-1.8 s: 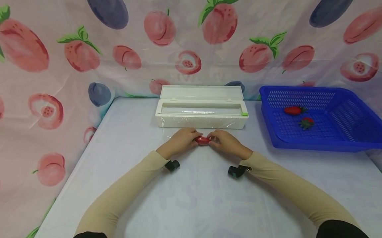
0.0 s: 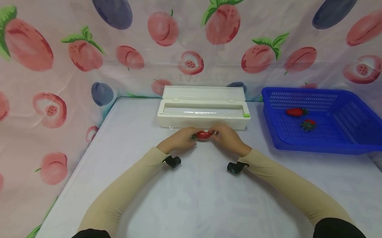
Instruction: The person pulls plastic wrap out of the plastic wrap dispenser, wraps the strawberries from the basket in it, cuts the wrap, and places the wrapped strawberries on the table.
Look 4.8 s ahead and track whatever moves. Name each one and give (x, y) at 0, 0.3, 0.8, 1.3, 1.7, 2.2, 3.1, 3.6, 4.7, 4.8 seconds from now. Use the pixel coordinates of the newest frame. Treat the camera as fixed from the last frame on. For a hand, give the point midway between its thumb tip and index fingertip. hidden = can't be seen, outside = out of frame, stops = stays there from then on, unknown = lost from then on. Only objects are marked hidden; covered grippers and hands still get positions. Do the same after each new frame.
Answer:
clear plastic wrap sheet: (203, 134) (203, 134) (207, 136) (210, 138) (206, 137) stops
green slide cutter: (247, 115) (247, 115) (247, 115) (247, 115) (247, 115) (247, 115) (248, 114) (245, 114) (195, 113) (188, 113)
left hand: (201, 137) (201, 138) (199, 135) (204, 135) (218, 124) (237, 114) (245, 115) (241, 116) (194, 114) (188, 114)
right hand: (210, 135) (211, 135) (225, 132) (244, 115) (240, 114) (237, 116) stops

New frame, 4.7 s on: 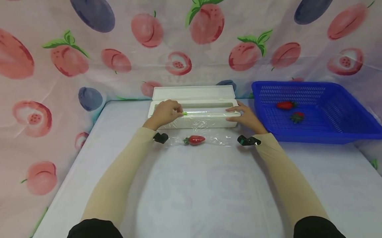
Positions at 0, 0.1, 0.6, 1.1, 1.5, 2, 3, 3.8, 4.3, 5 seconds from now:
red strawberry: (195, 140) (195, 140) (195, 140) (195, 140) (195, 140) (195, 140) (197, 139) (196, 152) (194, 151) (193, 147)
clear plastic wrap sheet: (198, 137) (198, 137) (198, 137) (198, 137) (198, 137) (198, 137) (199, 135) (197, 148) (194, 147) (194, 145)
green slide cutter: (184, 114) (178, 114) (167, 115) (155, 115) (151, 114) stops
left hand: (184, 115) (178, 115) (167, 115) (155, 115) (152, 113) (157, 116) (194, 140) (195, 153) (189, 151) (191, 147)
right hand: (228, 115) (228, 115) (228, 115) (228, 115) (227, 114) (228, 114) (208, 128) (202, 152) (198, 151) (196, 146)

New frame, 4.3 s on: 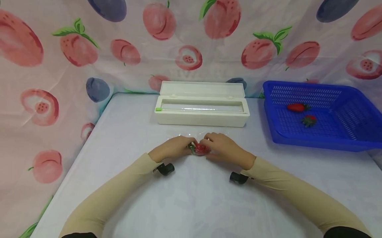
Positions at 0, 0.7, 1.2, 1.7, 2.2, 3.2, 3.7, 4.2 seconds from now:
red strawberry: (201, 149) (200, 145) (202, 141) (201, 141) (201, 142) (200, 136) (203, 138) (206, 137)
clear plastic wrap sheet: (200, 145) (200, 143) (202, 141) (201, 141) (201, 141) (200, 136) (203, 139) (205, 137)
left hand: (196, 149) (197, 145) (200, 141) (199, 141) (198, 140) (194, 137) (199, 138) (201, 138)
right hand: (205, 150) (204, 144) (205, 141) (206, 140) (205, 143) (208, 136) (204, 137) (202, 140)

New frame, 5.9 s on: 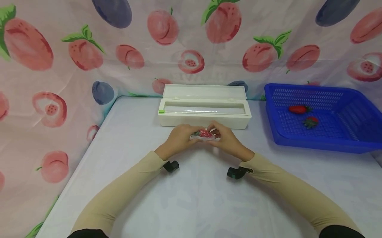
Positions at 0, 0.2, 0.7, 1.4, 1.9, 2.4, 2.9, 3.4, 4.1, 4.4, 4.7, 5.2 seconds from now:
red strawberry: (205, 134) (202, 137) (192, 140) (139, 132) (133, 131) stops
clear plastic wrap sheet: (205, 136) (202, 137) (192, 140) (139, 132) (133, 131) stops
clear plastic wrap sheet: hidden hidden hidden hidden hidden hidden hidden hidden (206, 111) (206, 111) (208, 109) (218, 109)
left hand: (204, 135) (205, 140) (192, 141) (140, 132) (134, 130) (150, 114) (183, 115) (187, 116) (187, 111) (183, 109) (187, 108) (209, 108)
right hand: (207, 136) (209, 138) (197, 140) (150, 131) (144, 132) (163, 144) (227, 113) (230, 116) (230, 111) (231, 110) (233, 109) (234, 108)

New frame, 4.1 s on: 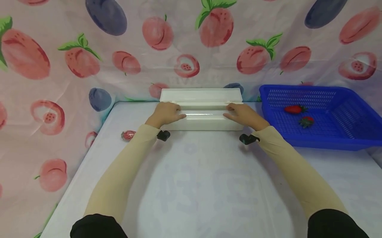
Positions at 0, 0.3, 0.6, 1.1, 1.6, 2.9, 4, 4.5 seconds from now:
clear plastic wrap sheet: (203, 113) (202, 113) (204, 112) (214, 111) (204, 110) (202, 109) (200, 107) (200, 104)
left hand: (184, 114) (180, 112) (183, 110) (205, 111) (181, 109) (173, 109) (167, 101) (166, 96)
right hand: (226, 112) (227, 112) (229, 111) (230, 109) (230, 109) (230, 109) (236, 101) (238, 93)

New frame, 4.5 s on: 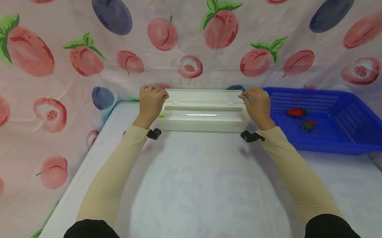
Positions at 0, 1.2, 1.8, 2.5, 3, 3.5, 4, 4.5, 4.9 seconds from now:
clear plastic wrap sheet: (204, 105) (205, 102) (205, 102) (205, 139) (204, 144) stops
left hand: (169, 96) (165, 89) (162, 90) (165, 162) (167, 166) (169, 165) (177, 160) (182, 150) (172, 121)
right hand: (241, 95) (248, 89) (253, 88) (248, 158) (242, 167) (238, 167) (235, 164) (237, 160) (250, 149)

